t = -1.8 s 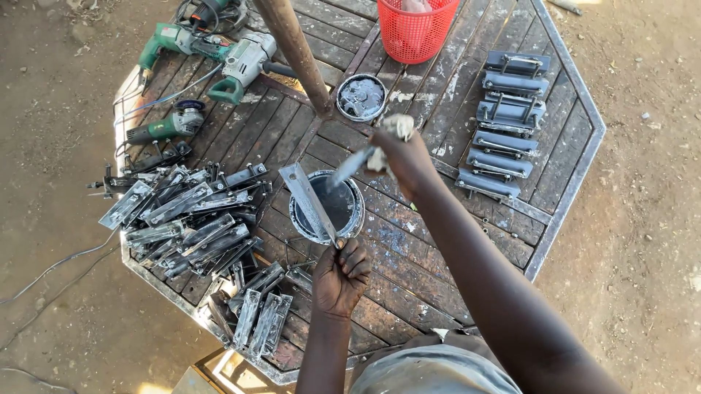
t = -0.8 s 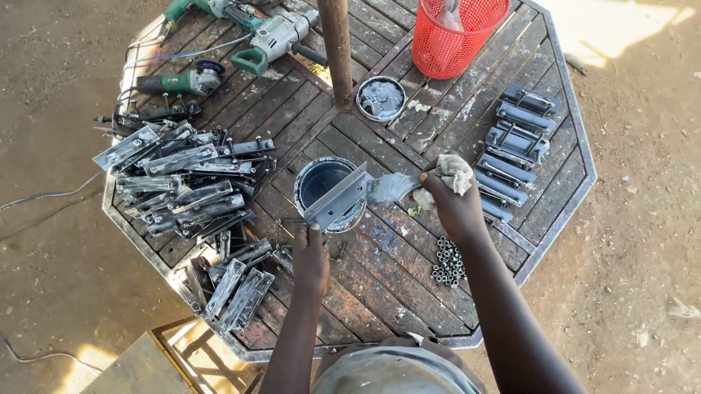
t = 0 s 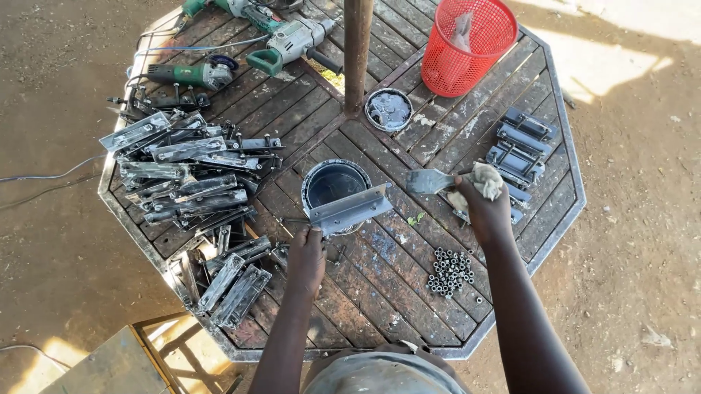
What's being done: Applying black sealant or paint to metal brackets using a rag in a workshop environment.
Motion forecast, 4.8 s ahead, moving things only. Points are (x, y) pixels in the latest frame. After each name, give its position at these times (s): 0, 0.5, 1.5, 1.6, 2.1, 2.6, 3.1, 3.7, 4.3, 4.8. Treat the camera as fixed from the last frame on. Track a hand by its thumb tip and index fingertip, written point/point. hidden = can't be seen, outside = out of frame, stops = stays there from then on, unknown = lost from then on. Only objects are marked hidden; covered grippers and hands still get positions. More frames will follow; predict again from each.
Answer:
paintbrush with grey paint: (433, 181) (358, 200) (397, 259) stops
stained white rag: (483, 182) (420, 198) (434, 254) stops
grey painted angle bracket: (350, 209) (361, 207) (262, 258) (255, 271) (229, 309) (230, 306) (267, 263) (336, 220) (356, 217) (373, 216)
metal strap with two long bolts: hidden hidden hidden hidden hidden (281, 230) (334, 224) (394, 207) (413, 205) (429, 206)
left hand: (320, 227)/(318, 227) (328, 217)/(332, 215) (248, 301)/(253, 293) (251, 312)/(255, 316) (237, 357)/(237, 362) (234, 348)/(235, 358) (306, 296)/(303, 302) (368, 263)/(365, 266) (384, 263)/(383, 264) (401, 262)/(400, 266)
right hand: (455, 185)/(461, 178) (391, 206)/(397, 189) (388, 243)/(390, 238) (357, 248)/(356, 246) (275, 239)/(287, 236) (287, 236)/(286, 235) (342, 220)/(326, 223) (407, 203)/(388, 204) (425, 198)/(407, 199) (442, 200)/(420, 201)

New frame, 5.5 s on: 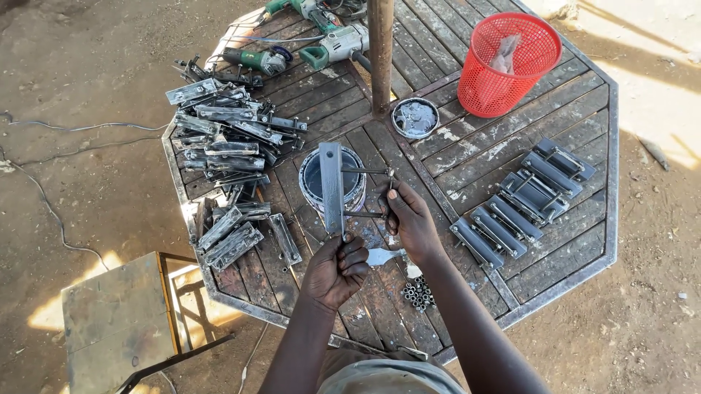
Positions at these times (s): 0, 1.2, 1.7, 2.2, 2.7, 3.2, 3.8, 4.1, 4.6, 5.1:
grey painted angle bracket: (332, 188) (340, 199) (319, 209) (246, 231) (227, 224) (241, 213) (256, 210) (262, 194) (269, 193) (272, 190)
metal strap with two long bolts: (383, 194) (355, 200) (326, 213) (253, 230) (235, 224) (244, 208) (249, 206) (252, 204) (256, 202) (256, 198)
metal strap with two long bolts: hidden hidden hidden (312, 235) (298, 221) (302, 237) (316, 203) (282, 159) (284, 160) (268, 163)
left hand: (348, 240)/(344, 242) (353, 243)/(351, 251) (324, 253)/(322, 257) (261, 266)/(259, 271) (229, 260)/(234, 258) (225, 236)/(221, 243) (236, 211)/(240, 208) (229, 193)/(236, 188) (232, 195)/(237, 187) (233, 191)/(238, 181)
right hand: (394, 191)/(376, 189) (375, 211)/(366, 195) (339, 219)/(333, 200) (320, 246)/(322, 244) (306, 235)/(312, 233) (308, 255)/(314, 252) (320, 217)/(321, 212) (288, 175)/(287, 178) (299, 175)/(298, 175) (286, 176)/(290, 176)

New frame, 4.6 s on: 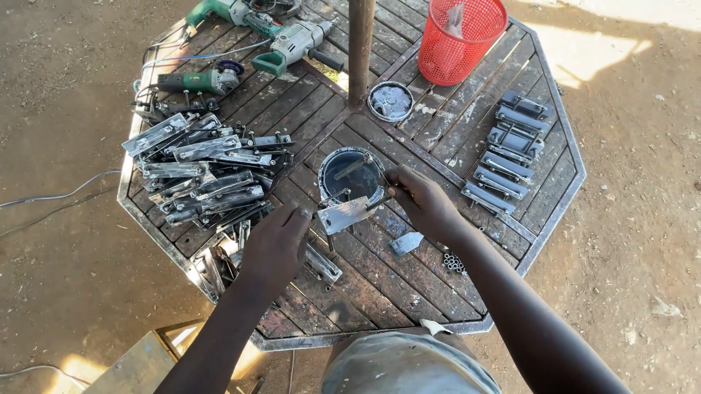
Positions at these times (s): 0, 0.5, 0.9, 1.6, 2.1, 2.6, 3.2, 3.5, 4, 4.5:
grey painted angle bracket: (343, 216) (347, 212) (342, 209) (335, 213) (347, 227) (352, 247) (375, 264) (377, 274) (380, 265) (389, 251)
metal strap with two long bolts: (333, 229) (332, 225) (329, 225) (321, 228) (336, 247) (349, 264) (363, 278) (368, 288) (386, 269) (395, 254)
metal strap with two long bolts: (370, 175) (364, 183) (356, 195) (347, 207) (355, 222) (361, 237) (381, 256) (382, 264) (388, 253) (404, 241)
left hand: (303, 231)/(308, 221) (304, 226)/(309, 214) (300, 223)/(307, 211) (300, 215)/(304, 206) (324, 222)/(325, 224) (332, 242)/(341, 240) (348, 240)/(351, 242) (353, 243)/(353, 250) (358, 225)/(364, 221) (350, 232)/(363, 260)
right hand: (390, 186)/(385, 186) (387, 190)/(386, 190) (380, 196)/(377, 191) (371, 218)/(352, 202) (372, 222)/(364, 213) (378, 244)/(376, 241) (391, 277)/(371, 246) (391, 292)/(374, 254) (387, 285)/(383, 257) (395, 272)/(390, 251)

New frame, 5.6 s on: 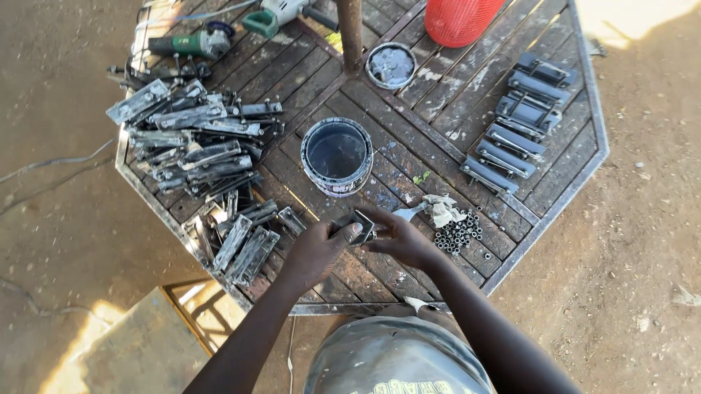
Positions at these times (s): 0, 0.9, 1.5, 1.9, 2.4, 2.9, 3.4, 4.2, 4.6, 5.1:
paintbrush with grey paint: (407, 213) (411, 206) (397, 172) (404, 170) (400, 183) (424, 144) (424, 141) (436, 153) (441, 153) (464, 167)
stained white rag: (442, 209) (449, 168) (469, 132) (485, 102) (486, 108) (514, 103) (518, 127) (499, 162) (498, 152) (504, 145)
grey painted angle bracket: (354, 227) (343, 212) (389, 171) (397, 172) (395, 153) (390, 176) (401, 174) (418, 158) (406, 158) (415, 164)
left hand: (354, 219)/(346, 240) (342, 209)/(338, 225) (378, 176)/(387, 176) (393, 192)/(388, 179) (389, 189)/(389, 177) (387, 171)/(378, 178) (395, 168)/(389, 183) (427, 156)/(414, 176) (431, 160)/(413, 173) (434, 172)/(409, 174)
right hand: (357, 248)/(355, 206) (437, 178)/(432, 171) (450, 126)/(447, 130) (459, 106)/(455, 107) (457, 116)/(455, 116) (481, 105)/(487, 111) (484, 123)/(489, 116) (476, 157)/(482, 149) (478, 148)/(483, 143) (494, 149)/(494, 143)

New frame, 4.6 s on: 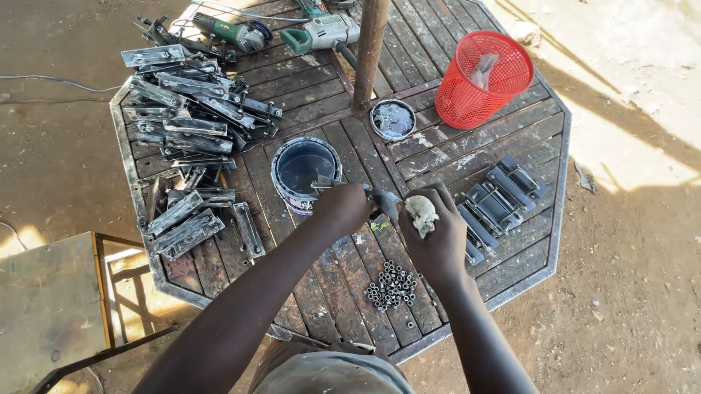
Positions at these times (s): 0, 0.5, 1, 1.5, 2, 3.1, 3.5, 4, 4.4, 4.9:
paintbrush with grey paint: (389, 204) (405, 225) (425, 225) (361, 269) hidden hidden (363, 265) stops
stained white rag: (422, 214) (434, 213) (478, 223) (394, 259) (404, 263) stops
grey painted angle bracket: (356, 195) (362, 203) (357, 213) (319, 234) (342, 229) (374, 242) (421, 248) (481, 215) (467, 192) (452, 172)
metal strap with two long bolts: hidden hidden hidden hidden hidden (375, 247) (419, 253) hidden hidden hidden
metal strap with two long bolts: hidden hidden hidden hidden hidden (375, 233) (416, 244) hidden hidden hidden
left hand: (376, 205)/(358, 211) (374, 216)/(354, 211) (355, 217)/(340, 220) (315, 222)/(315, 246) (326, 199)/(321, 212) (353, 188)/(339, 210) (347, 201)/(341, 223) (349, 239)/(341, 255) (350, 242)/(336, 252) (350, 238)/(332, 231)
right hand: (403, 203)/(408, 199) (420, 211)/(422, 206) (464, 213)/(462, 216) (377, 256)/(402, 240) (338, 248)/(346, 214) (371, 254)/(368, 236) (411, 262)/(419, 247) (484, 245)/(497, 228) (465, 218)/(477, 199) (451, 196)/(458, 180)

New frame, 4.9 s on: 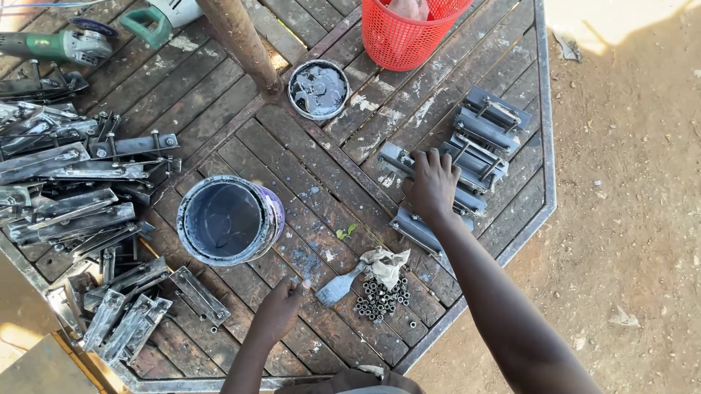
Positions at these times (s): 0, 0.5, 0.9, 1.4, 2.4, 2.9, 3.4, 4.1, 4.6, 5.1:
grey painted angle bracket: (400, 161) (386, 156) (389, 167) (384, 173) (375, 195) stops
unpainted scuffed angle bracket: (199, 295) (199, 295) (199, 295) (199, 295) (195, 290) (153, 314) (162, 301) (186, 301) (172, 313) (187, 328)
scuffed metal strap with bolts: hidden hidden hidden hidden (194, 302) (165, 332) (122, 371) (181, 331) (187, 353) hidden
left hand: (307, 282)/(288, 270) (295, 283)/(278, 274) (300, 284)/(292, 279) (285, 294)/(286, 301) (198, 305)/(200, 302) (127, 320)/(150, 314) (125, 309)/(148, 310) (168, 318)/(184, 315) (128, 329)/(147, 309) (156, 368)/(161, 371)
right hand: (411, 181)/(413, 157) (402, 169)/(406, 145) (391, 184)/(406, 166) (386, 195)/(401, 163) (196, 337)/(198, 309) (152, 340)/(156, 332) (111, 350)/(110, 361) (178, 353)/(188, 343) (173, 367)/(200, 324) (192, 309)/(193, 305)

